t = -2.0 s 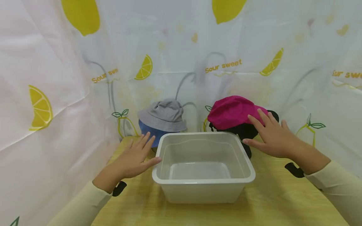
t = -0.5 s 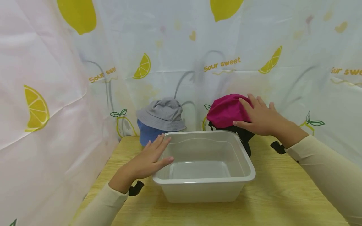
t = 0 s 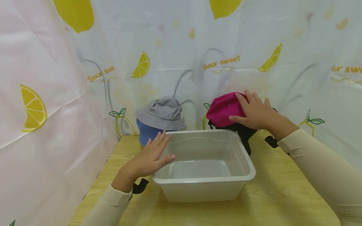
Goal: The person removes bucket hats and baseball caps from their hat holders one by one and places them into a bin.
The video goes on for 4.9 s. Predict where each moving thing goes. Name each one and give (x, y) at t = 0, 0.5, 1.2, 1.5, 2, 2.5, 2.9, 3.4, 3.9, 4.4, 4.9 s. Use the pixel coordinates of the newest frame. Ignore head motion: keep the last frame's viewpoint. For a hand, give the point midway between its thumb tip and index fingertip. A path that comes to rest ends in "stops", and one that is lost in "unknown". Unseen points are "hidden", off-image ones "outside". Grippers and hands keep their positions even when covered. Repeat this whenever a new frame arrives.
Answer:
magenta baseball cap: (228, 109) (228, 109) (228, 109) (226, 109) (226, 111) (226, 112) (227, 108) (228, 103) (231, 96) (228, 93) (223, 105)
right hand: (230, 106) (228, 102) (223, 101) (224, 105) (226, 107) (226, 103) (230, 97) (232, 88) (235, 78) (231, 72) (221, 84)

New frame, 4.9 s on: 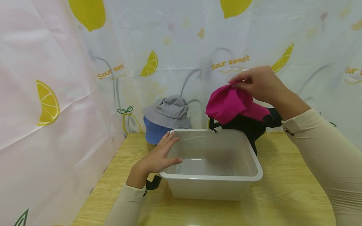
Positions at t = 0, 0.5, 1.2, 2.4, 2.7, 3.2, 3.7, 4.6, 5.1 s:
magenta baseball cap: (232, 104) (225, 110) (212, 120) (206, 138) (205, 144) (202, 151) (200, 155) (201, 158) (201, 159)
right hand: (229, 84) (220, 89) (212, 99) (202, 122) (198, 128) (193, 138) (190, 147) (190, 156) (191, 161)

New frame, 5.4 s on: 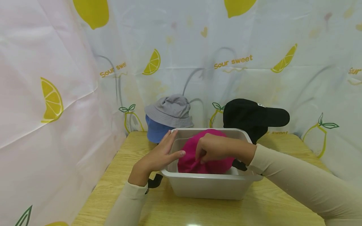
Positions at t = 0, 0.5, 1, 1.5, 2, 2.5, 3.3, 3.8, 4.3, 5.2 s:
magenta baseball cap: (203, 161) (198, 165) (198, 167) (197, 167) (188, 165) (187, 165) (190, 165) (200, 166) stops
right hand: (195, 164) (197, 163) (194, 165) (191, 175) (190, 179) (190, 181) (189, 177) (185, 164) (188, 146) (204, 120)

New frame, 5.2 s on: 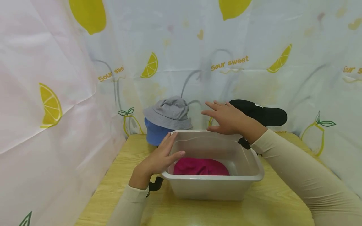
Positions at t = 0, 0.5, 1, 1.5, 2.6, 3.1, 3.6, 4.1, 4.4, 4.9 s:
black baseball cap: (253, 111) (253, 111) (253, 111) (253, 111) (243, 116) (242, 116) (242, 115) (240, 112) (242, 110) (245, 104)
right hand: (202, 121) (214, 110) (220, 105) (225, 104) (227, 109) (227, 107) (230, 105) (234, 98) (237, 94) (245, 89)

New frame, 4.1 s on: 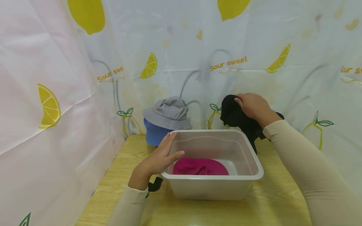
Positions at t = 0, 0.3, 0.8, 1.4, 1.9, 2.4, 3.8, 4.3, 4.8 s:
black baseball cap: (240, 112) (241, 110) (244, 104) (246, 102) (248, 97) (251, 92) (244, 86) (239, 86) (229, 95)
right hand: (233, 98) (236, 95) (244, 89) (251, 87) (256, 81) (258, 75) (254, 72) (248, 67) (236, 78)

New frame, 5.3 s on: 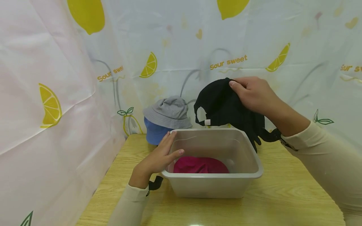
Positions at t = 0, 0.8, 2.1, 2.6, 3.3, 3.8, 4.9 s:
black baseball cap: (223, 104) (218, 122) (208, 147) (207, 155) (205, 158) (204, 161) (200, 165)
right hand: (227, 83) (217, 102) (214, 134) (210, 141) (197, 143) (198, 154) (190, 169)

